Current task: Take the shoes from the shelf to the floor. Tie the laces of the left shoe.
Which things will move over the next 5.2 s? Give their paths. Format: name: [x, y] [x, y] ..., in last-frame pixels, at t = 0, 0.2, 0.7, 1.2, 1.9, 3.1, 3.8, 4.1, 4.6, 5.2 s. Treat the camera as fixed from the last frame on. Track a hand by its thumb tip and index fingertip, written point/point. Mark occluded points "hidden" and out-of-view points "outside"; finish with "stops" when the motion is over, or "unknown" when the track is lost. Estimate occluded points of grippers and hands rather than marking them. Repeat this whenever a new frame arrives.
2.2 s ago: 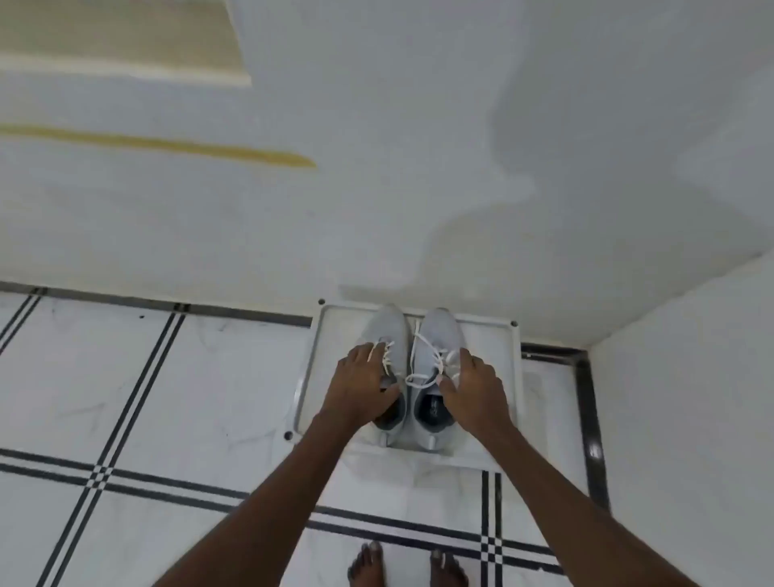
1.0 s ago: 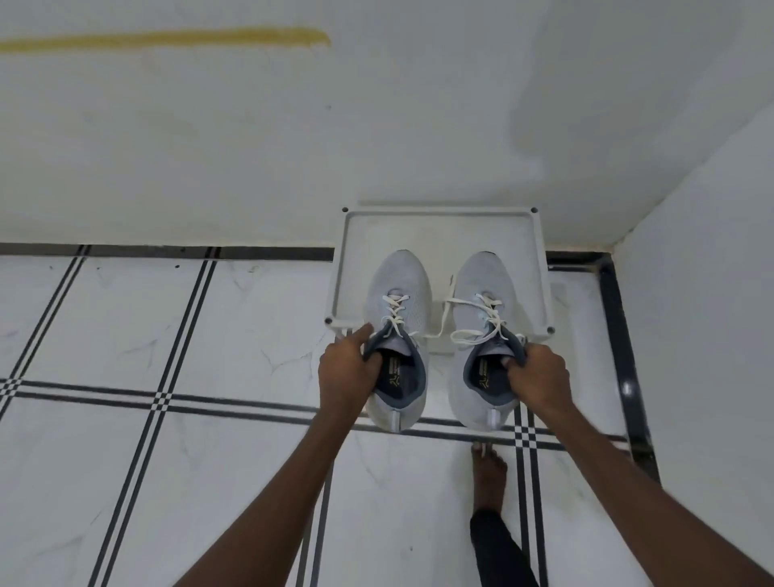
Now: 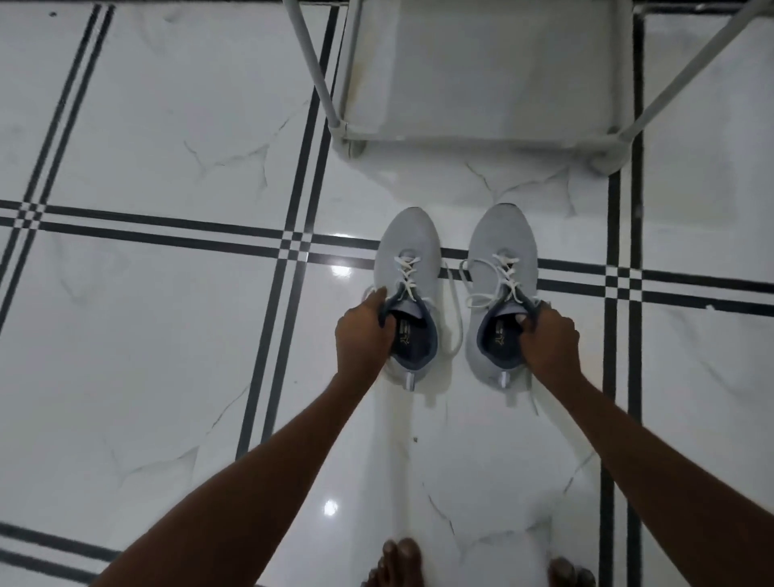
left hand: [388, 311]/[386, 290] [397, 309]/[388, 289] [384, 292]/[373, 305] [383, 297]/[375, 309] [336, 307]/[325, 294] [404, 285]/[414, 286] [385, 243]/[393, 271] [378, 247]/[382, 263] [385, 246]/[383, 244] [361, 289]/[348, 250]
right hand: [527, 318]/[534, 320] [505, 322]/[547, 292] [410, 296]/[436, 309] [414, 288]/[432, 309] [416, 291]/[436, 311] [397, 213]/[396, 221] [400, 244]/[386, 249] [411, 268]/[419, 287] [394, 250]/[387, 258] [446, 255]/[453, 255]

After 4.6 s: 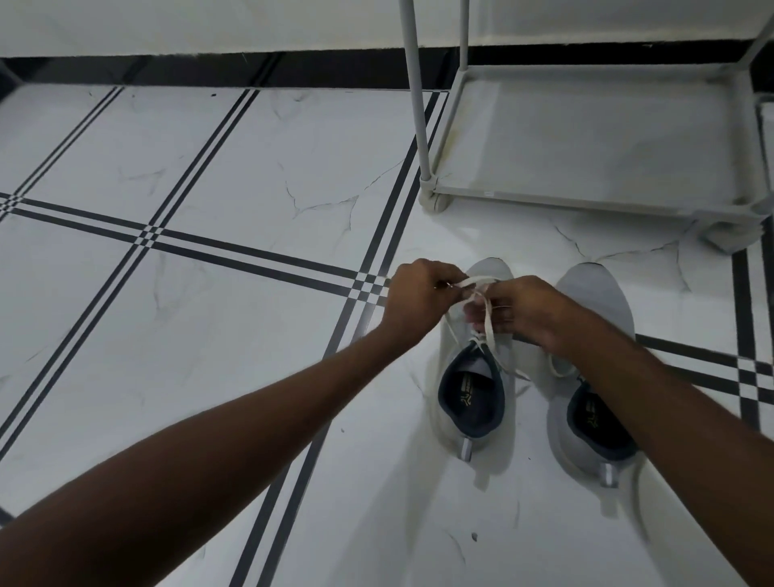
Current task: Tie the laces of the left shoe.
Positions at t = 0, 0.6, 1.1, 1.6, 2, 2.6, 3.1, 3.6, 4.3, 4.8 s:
left hand: [469, 290]/[468, 287] [434, 335]/[424, 294] [465, 333]/[453, 343] [411, 353]/[408, 370] [409, 323]/[412, 342] [466, 307]/[481, 312] [475, 325]/[483, 328] [473, 313]/[487, 322] [474, 328]/[465, 330] [434, 348]/[436, 344]
right hand: [478, 295]/[468, 304] [536, 311]/[543, 313] [493, 328]/[508, 350] [555, 368]/[531, 365] [535, 337]/[543, 356] [502, 326]/[489, 316] [485, 327]/[476, 302] [477, 327]/[489, 317] [493, 341]/[468, 334] [509, 340]/[526, 353]

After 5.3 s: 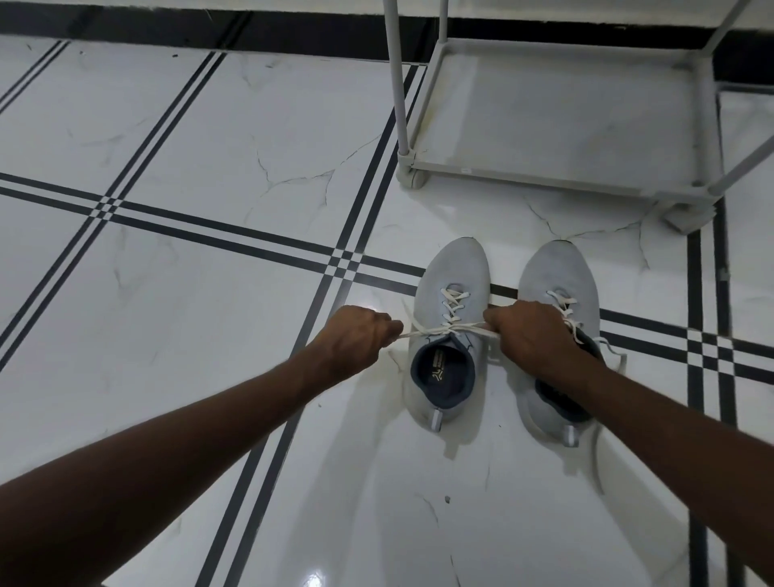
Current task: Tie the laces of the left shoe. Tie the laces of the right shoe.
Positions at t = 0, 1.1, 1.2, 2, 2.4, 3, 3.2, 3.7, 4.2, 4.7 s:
left hand: [379, 328]/[386, 337] [434, 326]/[420, 328] [429, 328]/[415, 323] [425, 311]/[402, 317] [565, 355]/[564, 327] [495, 327]/[500, 339] [497, 321]/[487, 327] [521, 270]/[510, 275] [590, 310]/[586, 304] [622, 292]/[609, 311]
right hand: [503, 331]/[499, 332] [477, 312]/[484, 330] [471, 307]/[476, 321] [482, 346]/[498, 329] [611, 368]/[606, 345] [633, 360]/[653, 383] [638, 360]/[636, 374] [637, 330]/[638, 328] [625, 275]/[629, 251] [607, 284]/[601, 269]

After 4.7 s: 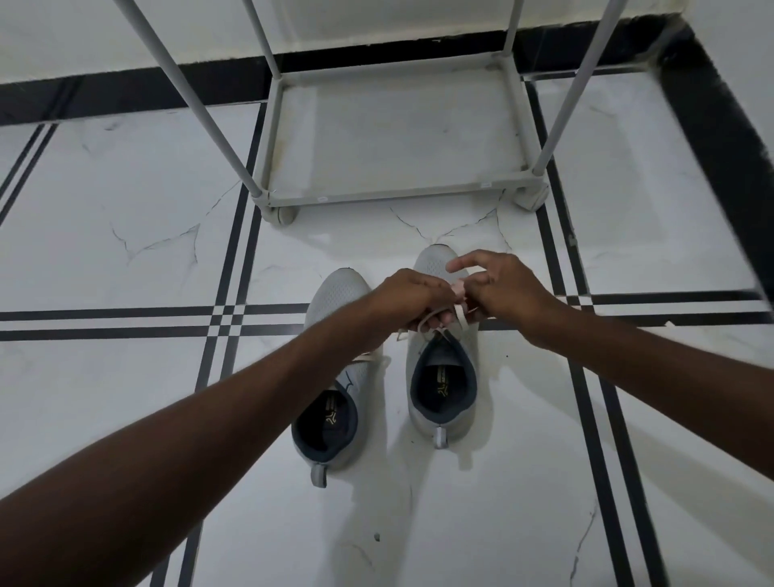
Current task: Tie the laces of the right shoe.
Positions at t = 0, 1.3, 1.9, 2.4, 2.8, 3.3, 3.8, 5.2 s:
left hand: [465, 291]/[461, 310] [378, 322]/[381, 329] [429, 334]/[419, 331] [434, 329]/[424, 331] [414, 329]/[416, 336] [380, 357]/[385, 364] [381, 293]/[381, 311] [450, 310]/[454, 309]
right hand: [455, 285]/[449, 271] [488, 290]/[503, 291] [468, 342]/[487, 347] [468, 351]/[475, 357] [462, 324]/[472, 344] [490, 347]/[507, 360] [520, 312]/[526, 334] [458, 323]/[458, 306]

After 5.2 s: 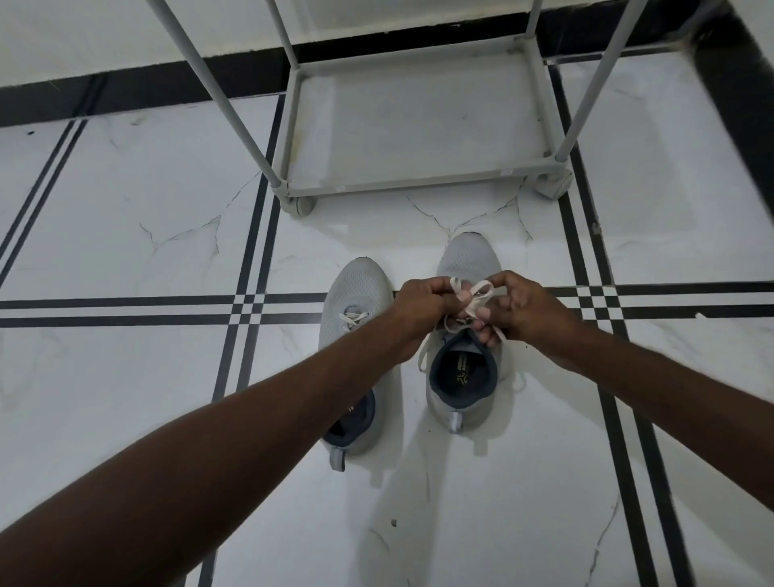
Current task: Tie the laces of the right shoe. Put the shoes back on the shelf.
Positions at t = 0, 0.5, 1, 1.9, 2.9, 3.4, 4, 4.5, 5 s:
grey sneaker with white laces: [353, 351] [353, 351] [353, 351] [353, 351] [353, 351] [353, 351] [352, 352] [367, 350] outside
grey sneaker with white laces: [466, 329] [464, 330] [470, 332] [479, 338] [475, 338] [476, 343] [465, 336] [444, 348] [481, 20]
left hand: [468, 299]/[472, 299] [469, 317]/[465, 316] [466, 314]/[467, 311] [412, 345]/[422, 356] [445, 347]/[446, 333] [446, 353]/[447, 349] [362, 376]/[320, 336] [349, 397]/[339, 386] [87, 127]/[120, 138]
right hand: [476, 313]/[477, 296] [480, 309]/[474, 306] [486, 318]/[470, 312] [540, 320]/[525, 325] [486, 332]/[475, 312] [484, 339]/[494, 334] [465, 379]/[492, 348] [463, 379]/[476, 358] [573, 44]/[583, 37]

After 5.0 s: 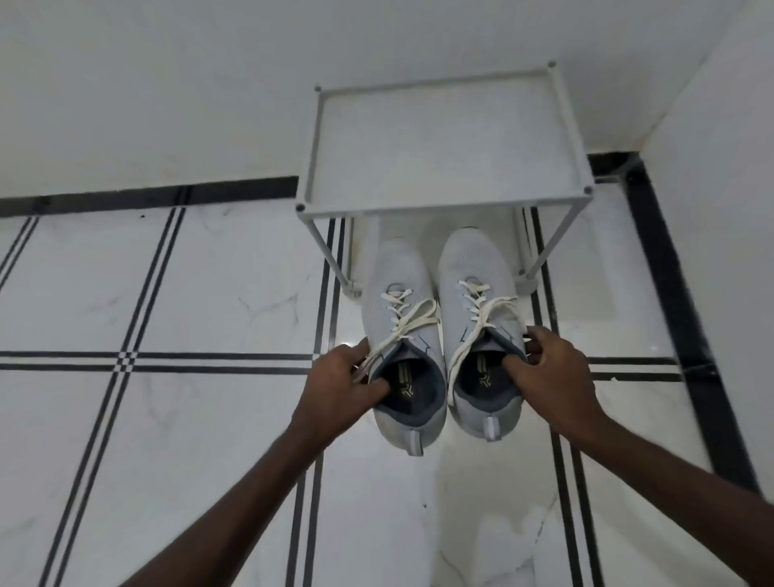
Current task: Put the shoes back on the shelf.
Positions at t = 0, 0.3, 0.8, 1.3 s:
grey sneaker with white laces: [404, 343] [375, 153] outside [412, 85]
grey sneaker with white laces: [480, 333] [522, 142] outside [476, 84]
left hand: [381, 385]/[374, 374] [320, 212]/[324, 206] outside [385, 114]/[386, 110]
right hand: [505, 357]/[511, 342] [575, 180]/[578, 165] outside [498, 111]/[502, 110]

